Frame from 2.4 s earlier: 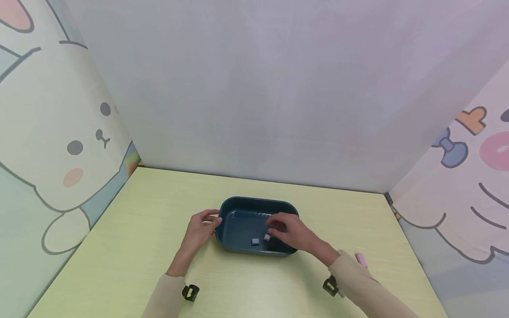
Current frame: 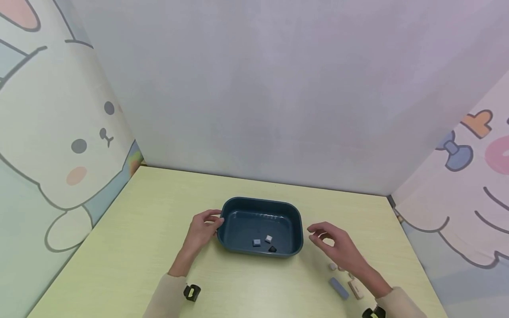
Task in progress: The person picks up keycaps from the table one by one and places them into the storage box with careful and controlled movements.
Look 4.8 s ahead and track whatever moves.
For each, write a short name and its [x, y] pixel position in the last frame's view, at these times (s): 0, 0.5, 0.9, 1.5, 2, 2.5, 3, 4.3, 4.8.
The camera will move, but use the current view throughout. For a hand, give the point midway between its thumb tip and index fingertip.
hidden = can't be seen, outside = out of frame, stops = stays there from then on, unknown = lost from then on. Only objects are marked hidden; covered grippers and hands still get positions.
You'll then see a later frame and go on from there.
right hand: [311, 238] [316, 247] [319, 251] [324, 259] [329, 264] [332, 267] [331, 270] [330, 267] [328, 263]

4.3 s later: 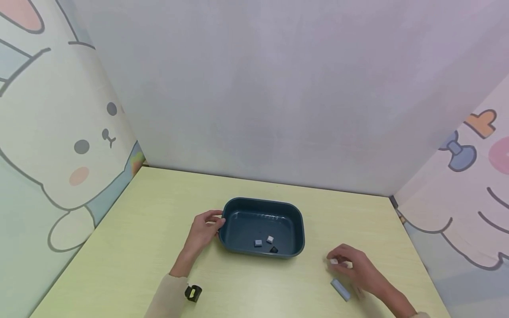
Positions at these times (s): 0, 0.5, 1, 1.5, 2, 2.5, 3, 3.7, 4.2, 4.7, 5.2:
white keycap: [334, 261] [332, 258] [330, 254] [328, 248] [326, 242] [321, 233] [316, 228] [309, 223] [303, 219] [297, 217] [292, 216]
right hand: [332, 267] [330, 264] [329, 259] [325, 254] [324, 247] [320, 239] [314, 234] [307, 227] [300, 224] [294, 222] [289, 221]

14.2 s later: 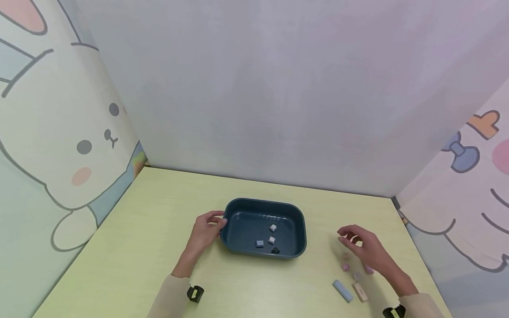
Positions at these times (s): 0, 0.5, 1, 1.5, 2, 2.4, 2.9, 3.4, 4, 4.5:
small peach keycap: [346, 256] [346, 256] [346, 256] [347, 256] [346, 256] [346, 254] [346, 251] [344, 247] [339, 240] [335, 236]
right hand: [343, 240] [349, 247] [352, 253] [350, 257] [349, 258] [350, 256] [349, 253] [346, 250] [341, 244] [337, 239]

